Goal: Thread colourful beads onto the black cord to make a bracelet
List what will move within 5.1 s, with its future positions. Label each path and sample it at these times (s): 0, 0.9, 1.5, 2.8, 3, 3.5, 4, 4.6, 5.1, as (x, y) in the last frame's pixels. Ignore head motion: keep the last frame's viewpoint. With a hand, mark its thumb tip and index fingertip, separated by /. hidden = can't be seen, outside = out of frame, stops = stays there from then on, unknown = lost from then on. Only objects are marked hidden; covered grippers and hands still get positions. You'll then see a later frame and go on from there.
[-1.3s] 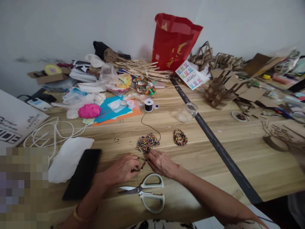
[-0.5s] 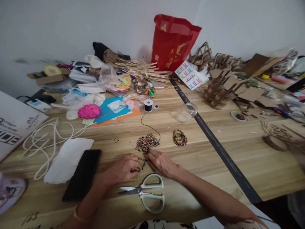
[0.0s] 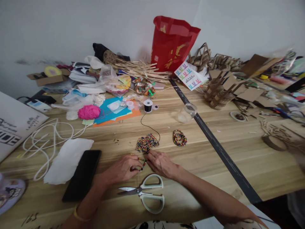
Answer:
black cord strung with colourful beads: (142, 167) (142, 168) (142, 167) (143, 169) (144, 168) (144, 169) (144, 169) (141, 171) (138, 178)
right hand: (147, 161)/(147, 161) (147, 161)/(148, 162) (147, 161)/(147, 161) (154, 161)/(150, 159) (155, 157)/(152, 158) (156, 154)/(154, 155) (149, 153)/(148, 152) (149, 151)/(148, 153) (145, 158)/(147, 157)

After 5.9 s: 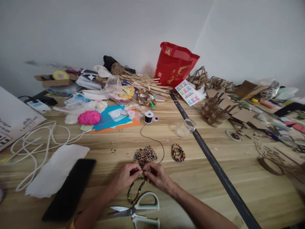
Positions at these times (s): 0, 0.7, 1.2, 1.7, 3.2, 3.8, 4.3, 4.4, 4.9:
left hand: (142, 171)/(141, 176) (136, 160)/(135, 163) (137, 164)/(140, 167) (139, 166)/(141, 170) (140, 169)/(143, 169) (142, 170)/(143, 170) stops
right hand: (143, 173)/(144, 174) (148, 167)/(149, 169) (149, 166)/(150, 168) (151, 163)/(153, 165) (147, 169)/(147, 171) stops

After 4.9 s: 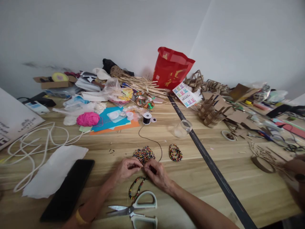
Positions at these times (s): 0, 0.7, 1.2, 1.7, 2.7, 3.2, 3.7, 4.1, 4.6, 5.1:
left hand: (141, 170)/(142, 169) (141, 170)/(140, 169) (141, 170)/(141, 169) (141, 171)/(141, 171) (142, 170)/(142, 172) (143, 171)/(142, 173) (142, 169)/(141, 172) (137, 162)/(138, 164) (139, 167)/(140, 170) (138, 167)/(141, 168)
right hand: (146, 169)/(145, 171) (146, 169)/(145, 172) (145, 169)/(145, 172) (144, 171)/(144, 172) (142, 174)/(144, 173) (143, 174)/(144, 174) (144, 172)/(144, 174) (146, 170)/(145, 171) stops

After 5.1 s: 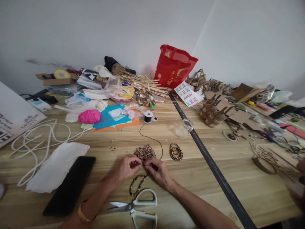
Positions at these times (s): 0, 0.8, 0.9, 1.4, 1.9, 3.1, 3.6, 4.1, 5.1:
right hand: (146, 166)/(145, 168) (146, 168)/(145, 171) (146, 168)/(145, 171) (146, 168)/(145, 172) (146, 168)/(145, 172) (145, 170)/(144, 171) (144, 173)/(145, 170) (146, 168)/(145, 170) (151, 165)/(151, 167)

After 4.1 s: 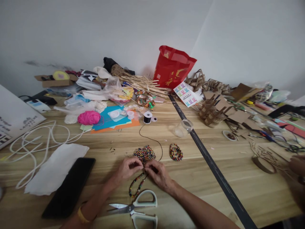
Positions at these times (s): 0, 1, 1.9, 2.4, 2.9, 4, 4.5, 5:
left hand: (142, 166)/(141, 169) (135, 162)/(138, 165) (143, 165)/(144, 169) (141, 167)/(143, 169) (141, 168)/(143, 169) (142, 170)/(144, 170) stops
right hand: (146, 169)/(145, 171) (150, 165)/(150, 168) (150, 165)/(151, 167) (150, 167)/(150, 169) (149, 171)/(149, 172) stops

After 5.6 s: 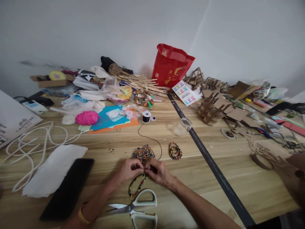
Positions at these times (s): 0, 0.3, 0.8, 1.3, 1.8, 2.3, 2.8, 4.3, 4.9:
left hand: (143, 170)/(143, 172) (143, 169)/(144, 171) (144, 168)/(143, 171) (132, 154)/(132, 156) (129, 160)/(131, 161) (129, 160)/(131, 163) (139, 167)/(141, 168) (142, 169)/(144, 170) (142, 171)/(142, 171)

